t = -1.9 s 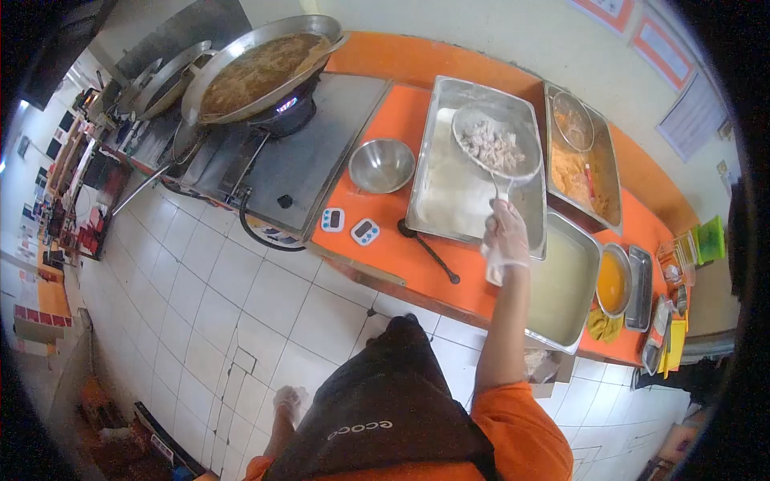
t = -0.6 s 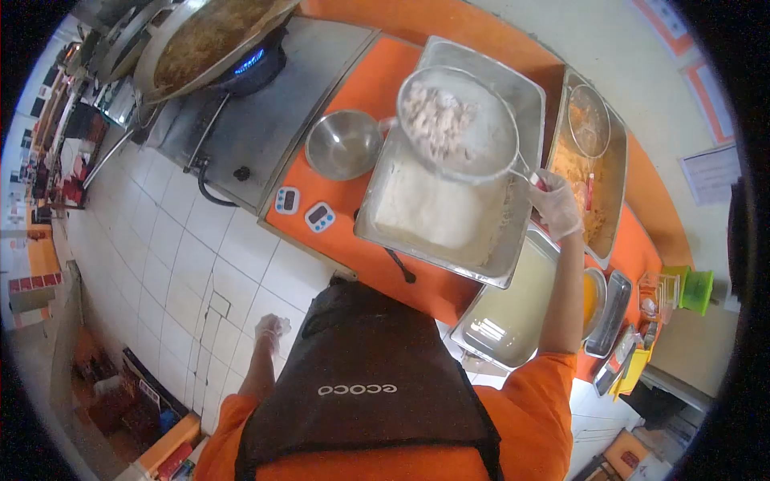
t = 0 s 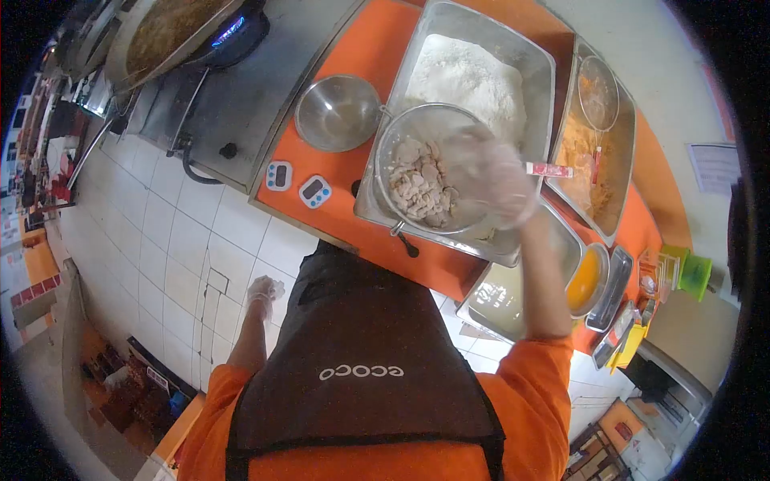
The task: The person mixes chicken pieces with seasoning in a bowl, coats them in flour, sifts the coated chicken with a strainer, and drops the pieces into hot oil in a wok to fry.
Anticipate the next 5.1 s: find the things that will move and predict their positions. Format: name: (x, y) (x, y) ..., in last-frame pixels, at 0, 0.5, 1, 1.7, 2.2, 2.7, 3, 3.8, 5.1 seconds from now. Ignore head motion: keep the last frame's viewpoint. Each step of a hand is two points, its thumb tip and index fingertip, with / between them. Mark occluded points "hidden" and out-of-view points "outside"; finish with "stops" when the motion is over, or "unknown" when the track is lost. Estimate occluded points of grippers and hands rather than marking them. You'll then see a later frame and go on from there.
left hand: (272, 278)/(274, 282) (249, 182)/(252, 167) (320, 86)/(333, 85) (313, 79)/(319, 81) (301, 80)/(307, 81) (344, 74)/(350, 72) (396, 111)/(409, 98) (388, 100)/(395, 97) (318, 82)/(323, 73)
right hand: (464, 169)/(453, 148) (419, 130)/(420, 121) (330, 102)/(332, 85) (333, 84)/(336, 77) (344, 91)/(345, 89) (403, 92)/(393, 90) (400, 98)/(397, 92) (442, 124)/(440, 114) (336, 68)/(336, 72)

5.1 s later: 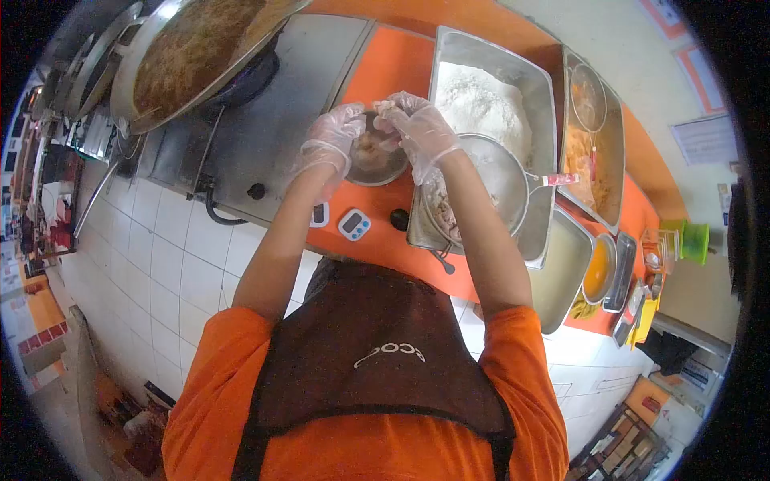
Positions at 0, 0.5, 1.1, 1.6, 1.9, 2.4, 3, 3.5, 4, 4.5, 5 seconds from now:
left hand: (363, 122)/(363, 112) (367, 119)/(363, 101) (398, 147)/(398, 128) (458, 165)/(461, 144) (372, 107)/(377, 107) (348, 117)/(348, 112) (353, 113)/(352, 110) (359, 117)/(360, 112) (363, 123)/(363, 115) (393, 146)/(392, 136) (395, 158)/(395, 146)
right hand: (383, 108)/(381, 112) (409, 114)/(408, 100) (459, 201)/(462, 193) (482, 168)/(480, 162) (413, 118)/(409, 115) (366, 131)/(363, 125) (374, 127)/(373, 124) (372, 132)/(369, 128) (467, 176)/(467, 156) (445, 184)/(453, 173) (459, 204)/(452, 190)

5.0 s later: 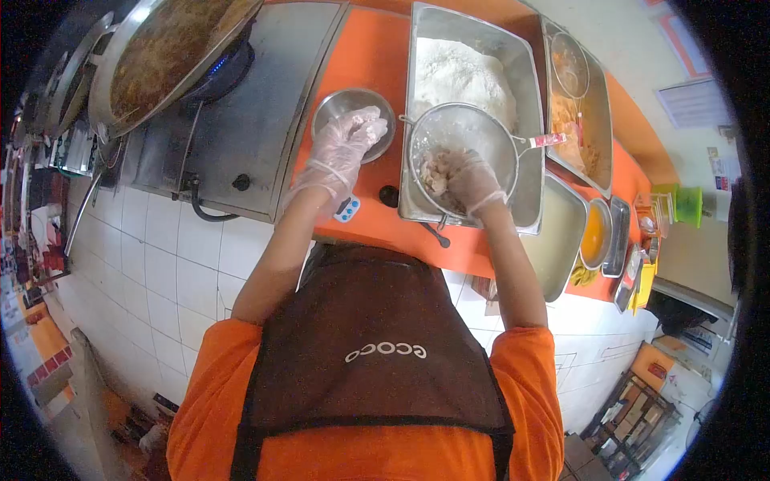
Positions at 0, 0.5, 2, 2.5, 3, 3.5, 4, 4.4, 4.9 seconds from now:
floured chicken pieces: (440, 176) (442, 177) (444, 179) (442, 179) (455, 182) (345, 123) (365, 114) stops
left hand: (380, 128)/(379, 117) (388, 105)/(397, 95) (360, 104)/(358, 90) (362, 118)/(356, 102) (356, 115)/(355, 104) (328, 92)/(341, 104) (367, 92)/(369, 89) (401, 110)/(405, 109) (331, 92)/(343, 93)
right hand: (449, 173)/(441, 160) (432, 100)/(424, 89) (436, 170)/(440, 161) (440, 157)/(439, 148) (471, 135)/(470, 135) (365, 104)/(358, 95) (452, 169)/(457, 153) (456, 164)/(451, 154) (381, 96)/(372, 85)

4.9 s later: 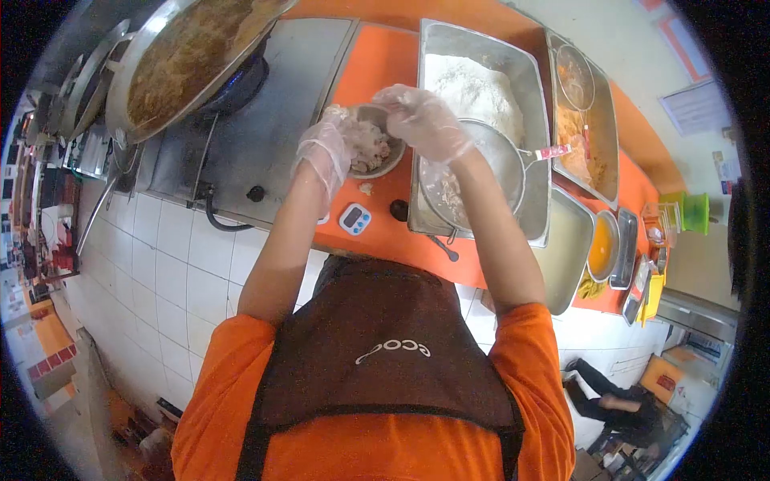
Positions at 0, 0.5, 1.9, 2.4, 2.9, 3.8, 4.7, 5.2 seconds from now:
left hand: (342, 109)/(354, 110) (376, 187)/(369, 190) (369, 139)/(362, 141) (370, 122)/(366, 120) (381, 157)/(382, 161) (401, 152)/(393, 164) (341, 166)/(338, 144) (355, 178)/(354, 160)
right hand: (390, 113)/(382, 103) (452, 174)/(457, 168) (460, 180)/(463, 169) (473, 163)/(470, 152) (471, 189)/(472, 188) (473, 181)/(472, 175) (482, 196)/(483, 196) (459, 168)/(455, 164)

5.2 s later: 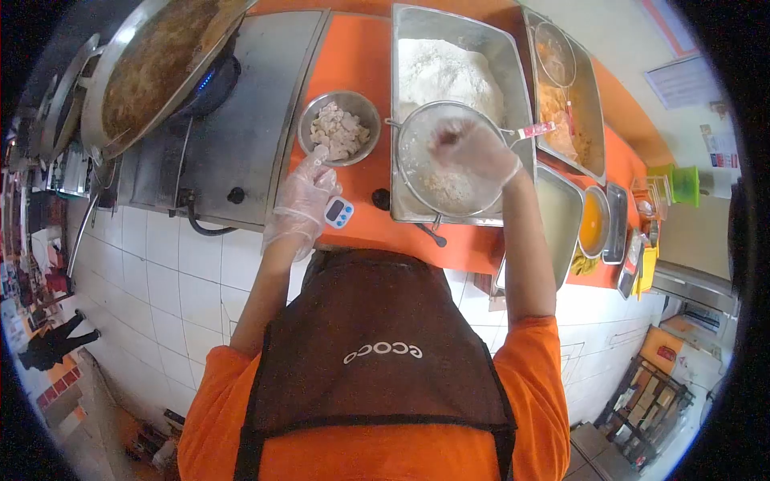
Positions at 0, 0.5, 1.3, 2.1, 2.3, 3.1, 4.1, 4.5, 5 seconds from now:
large mesh strainer with red-white handle: (454, 159) (453, 158) (452, 46) (533, 136) stops
small steel mixing bowl: (339, 129) (339, 129) (339, 129) (340, 127) (340, 129) (348, 259) (473, 259) stops
black long-handled spoon: (426, 230) (426, 230) (426, 230) (426, 230) (384, 199) (548, 238) (508, 265) (517, 262) (535, 257)
floured chicken pieces: (338, 131) (338, 131) (338, 131) (338, 131) (337, 133) (345, 258) (468, 259) stops
left hand: (332, 171)/(330, 153) (303, 176)/(296, 158) (313, 163)/(320, 157) (312, 150)/(312, 152) (314, 143)/(314, 143) (316, 281)/(314, 273) (440, 278)/(440, 275) (440, 280)/(440, 279) (436, 282)/(436, 281)
right hand: (438, 153)/(434, 149) (506, 120)/(493, 106) (528, 97)/(530, 92) (445, 234)/(440, 220) (412, 232)/(420, 219) (558, 251)/(558, 248) (522, 279)/(522, 269) (535, 274)/(533, 268) (547, 267)/(545, 261)

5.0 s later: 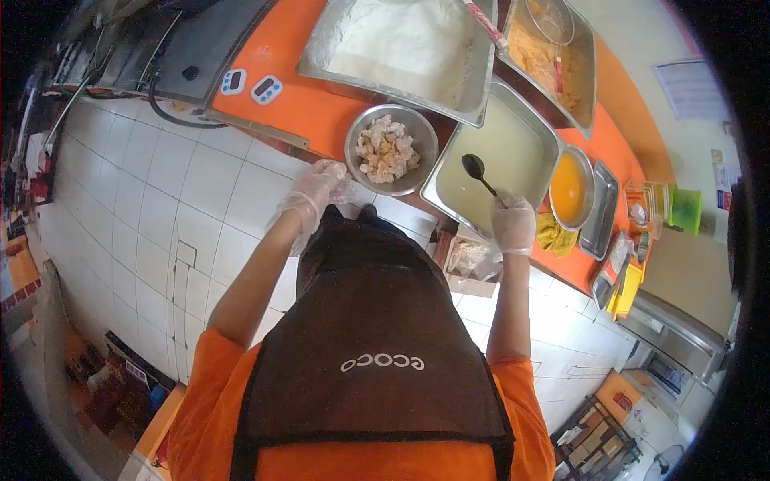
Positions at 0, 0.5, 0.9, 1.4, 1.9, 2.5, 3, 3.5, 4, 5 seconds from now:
black long-handled spoon: (485, 182) (431, 159) (391, 144) (403, 153) (388, 152) (411, 156) (382, 165) (409, 133) (392, 175) (381, 171)
left hand: (341, 165)/(344, 170) (348, 158)/(347, 159) (358, 161)/(351, 155) (354, 162)/(354, 156) (360, 160)/(354, 150) (353, 160)/(352, 155) (354, 163)/(348, 151) (355, 165)/(348, 155) stops
right hand: (499, 197)/(498, 191) (460, 177)/(456, 171) (416, 156)/(414, 152) (426, 167)/(427, 165) (409, 162)/(407, 162) (432, 167)/(432, 166) (406, 176)/(408, 176) (429, 145)/(428, 148) (411, 185)/(413, 187) (397, 184)/(402, 181)

